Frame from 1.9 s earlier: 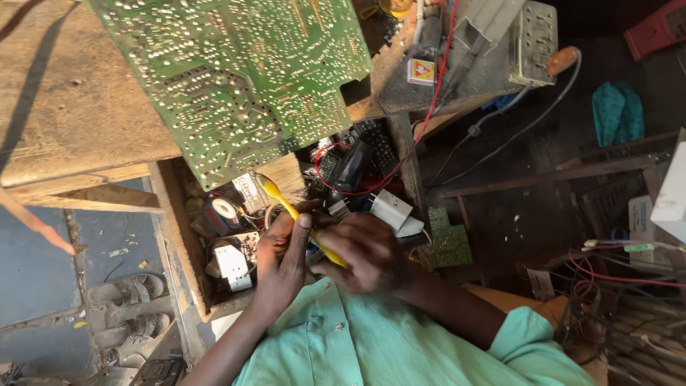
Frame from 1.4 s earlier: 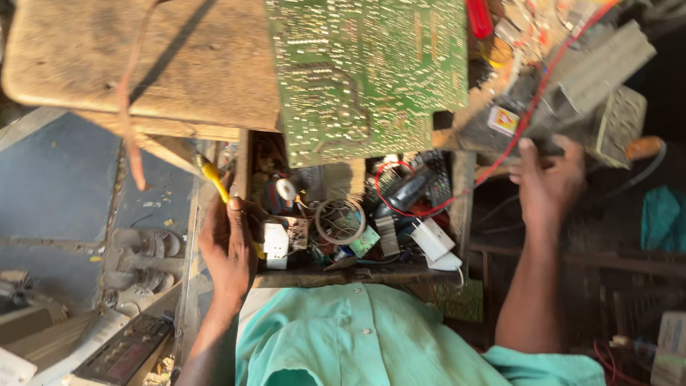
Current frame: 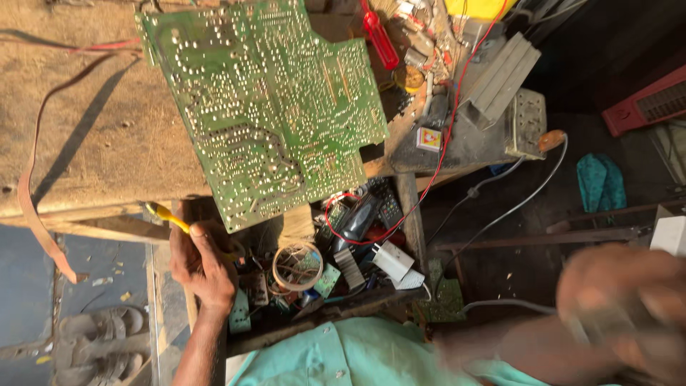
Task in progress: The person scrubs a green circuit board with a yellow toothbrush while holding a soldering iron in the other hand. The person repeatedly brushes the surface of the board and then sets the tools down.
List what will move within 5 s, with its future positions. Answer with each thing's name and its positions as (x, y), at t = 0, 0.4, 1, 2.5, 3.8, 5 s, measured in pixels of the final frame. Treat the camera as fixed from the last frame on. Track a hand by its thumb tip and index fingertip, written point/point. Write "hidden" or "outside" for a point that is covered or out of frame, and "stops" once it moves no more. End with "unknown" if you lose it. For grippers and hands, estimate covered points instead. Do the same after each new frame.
yellow toothbrush: (195, 231) (202, 230) (209, 229) (175, 172) (154, 227) (253, 205)
soldering iron: hidden (490, 123) (484, 119) (342, 154) (343, 158) (348, 159)
left hand: (196, 226)/(187, 202) (206, 222)/(191, 194) (214, 224)/(203, 199) (203, 186)/(198, 163) (176, 233)/(133, 194) (262, 239)/(234, 180)
right hand: (611, 284)/(611, 268) (510, 125)/(512, 121) (503, 118)/(505, 117) (377, 141)/(375, 143) (370, 149)/(368, 146) (375, 152)/(373, 150)

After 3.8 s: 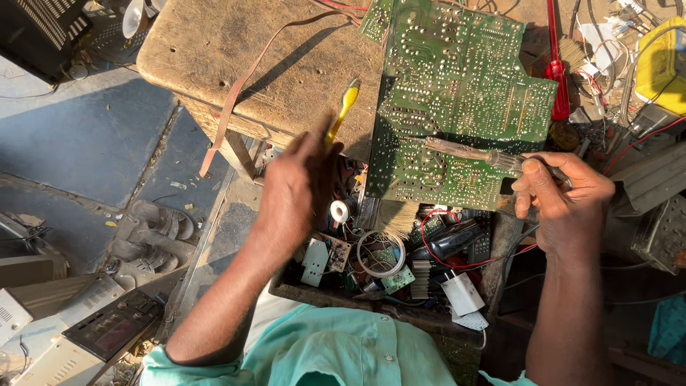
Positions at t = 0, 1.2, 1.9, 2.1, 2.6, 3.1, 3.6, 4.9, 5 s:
yellow toothbrush: (328, 142) (396, 163) (397, 157) (399, 207) (324, 169) (337, 172) (383, 164) (382, 211) (335, 173)
soldering iron: (493, 160) (496, 163) (577, 163) (522, 169) (496, 172) (492, 172) (490, 172) (514, 187) (502, 182)
left hand: (337, 155)/(332, 107) (383, 197)/(397, 134) (385, 191)/(399, 130) (414, 224)/(420, 220) (335, 175)/(322, 138) (348, 182)/(337, 136) (372, 194)/(383, 132) (393, 215)/(391, 190) (347, 171)/(337, 137)
right hand: (528, 163)/(525, 159) (528, 168)/(525, 165) (622, 188)/(607, 193) (567, 186)/(561, 192) (541, 185)/(540, 187) (532, 184)/(533, 184) (526, 182)/(528, 177) (560, 199)/(556, 203) (542, 196)/(539, 202)

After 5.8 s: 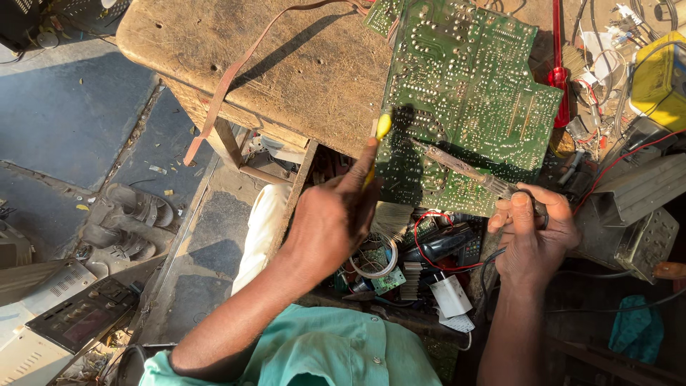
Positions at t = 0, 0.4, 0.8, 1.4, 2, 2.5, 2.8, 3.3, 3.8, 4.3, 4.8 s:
yellow toothbrush: (368, 177) (396, 164) (394, 165) (355, 181) (345, 173) (353, 171) (353, 172) (386, 169) (398, 176) (404, 215) (389, 224)
soldering iron: (486, 180) (488, 183) (585, 191) (495, 190) (486, 189) (490, 183) (489, 184) (488, 186) (488, 188) (580, 204) (500, 197)
left hand: (374, 196)/(369, 140) (389, 202)/(400, 143) (386, 207)/(400, 149) (365, 181)/(355, 141) (349, 172)/(341, 142) (359, 175)/(346, 142) (362, 174)/(349, 138) (369, 206)/(385, 142) (386, 213)/(397, 155) (412, 219)/(430, 180) (402, 235)/(404, 223)
right hand: (519, 197)/(524, 189) (518, 198)/(521, 192) (608, 226)/(595, 227) (532, 208)/(528, 210) (523, 206)/(521, 209) (526, 201)/(531, 197) (521, 200)/(527, 192) (515, 200)/(520, 195) (515, 202)/(520, 194) (620, 241)/(609, 244) (542, 217)/(539, 217)

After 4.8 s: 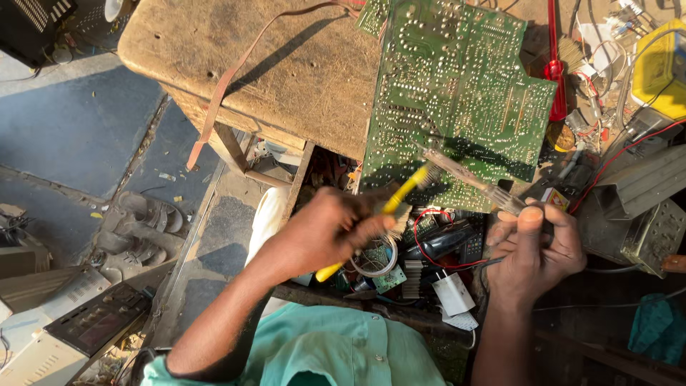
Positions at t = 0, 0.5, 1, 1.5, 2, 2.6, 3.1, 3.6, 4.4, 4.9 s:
yellow toothbrush: (377, 219) (337, 180) (341, 176) (341, 176) (378, 170) (390, 174) (385, 193) (337, 189) (338, 178) (334, 177)
soldering iron: (491, 191) (479, 185) (479, 177) (479, 177) (481, 178) (481, 181) (571, 200) (486, 184) (480, 176) (478, 174)
left hand: (390, 229)/(392, 217) (347, 186)/(341, 151) (350, 181)/(343, 145) (351, 182)/(339, 143) (379, 196)/(378, 139) (376, 215)/(388, 151) (364, 209)/(379, 195) (347, 191)/(343, 155) (344, 181)/(338, 149) (335, 179)/(342, 154)
right hand: (533, 209)/(531, 210) (518, 201)/(515, 204) (515, 190)/(518, 186) (515, 188)/(515, 185) (513, 191)/(517, 185) (523, 200)/(521, 199) (618, 238)/(600, 242) (530, 204)/(526, 207) (516, 188)/(517, 186) (517, 184)/(515, 185)

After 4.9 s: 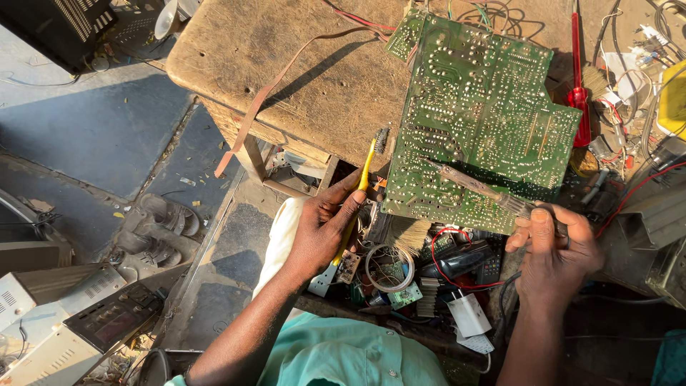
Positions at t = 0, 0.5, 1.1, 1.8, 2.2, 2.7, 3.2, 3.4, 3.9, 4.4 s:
yellow toothbrush: (360, 195) (359, 195) (366, 193) (413, 187) (417, 202) (414, 244) (343, 185) (344, 191) (349, 191) (353, 193)
soldering iron: (502, 199) (500, 199) (502, 202) (499, 203) (562, 212) (577, 218) (506, 209) (503, 210) (501, 207) (506, 203)
left hand: (362, 197)/(368, 173) (359, 196)/(365, 172) (370, 203)/(365, 173) (403, 219)/(413, 165) (391, 246)/(412, 181) (420, 256)/(437, 231) (347, 192)/(341, 165) (348, 191)/(342, 166) (355, 195)/(349, 169) (359, 197)/(354, 167)
right hand: (541, 212)/(538, 212) (538, 212)/(537, 210) (537, 215)/(540, 211) (532, 219)/(538, 213) (600, 246)/(593, 246) (619, 251)/(602, 252) (545, 226)/(538, 230) (545, 229)/(539, 232) (542, 224)/(537, 226) (551, 220)/(546, 220)

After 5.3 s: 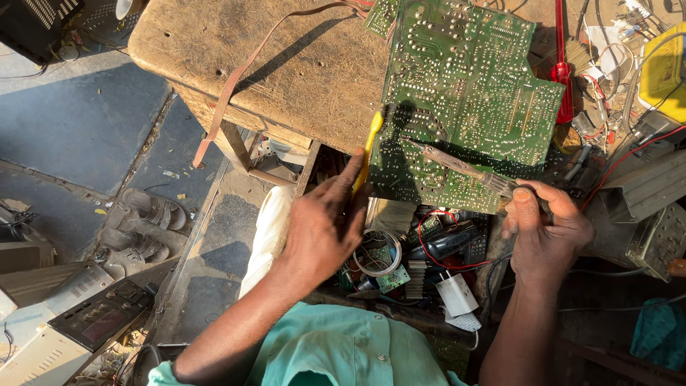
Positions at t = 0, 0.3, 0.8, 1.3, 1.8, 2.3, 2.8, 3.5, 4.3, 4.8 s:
yellow toothbrush: (360, 177) (389, 172) (397, 178) (400, 203) (318, 174) (336, 180) (343, 180) (342, 179) (374, 164) (398, 172)
soldering iron: (488, 179) (485, 183) (528, 184) (563, 192) (485, 190) (488, 190) (485, 181) (493, 158) (491, 159) (490, 164)
left hand: (362, 202)/(358, 150) (381, 207)/(389, 149) (380, 219)/(391, 155) (381, 233)/(402, 200) (320, 176)/(311, 149) (347, 187)/(332, 155) (356, 193)/(339, 157) (354, 194)/(337, 158) (369, 202)/(371, 146) (390, 214)/(393, 155)
right hand: (521, 190)/(521, 186) (515, 195)/(516, 190) (566, 208)/(555, 207) (598, 223)/(580, 225) (523, 204)/(515, 207) (527, 208)/(521, 209) (529, 199)/(525, 200) (539, 163)/(533, 164) (529, 163)/(526, 159) (528, 169)/(523, 168)

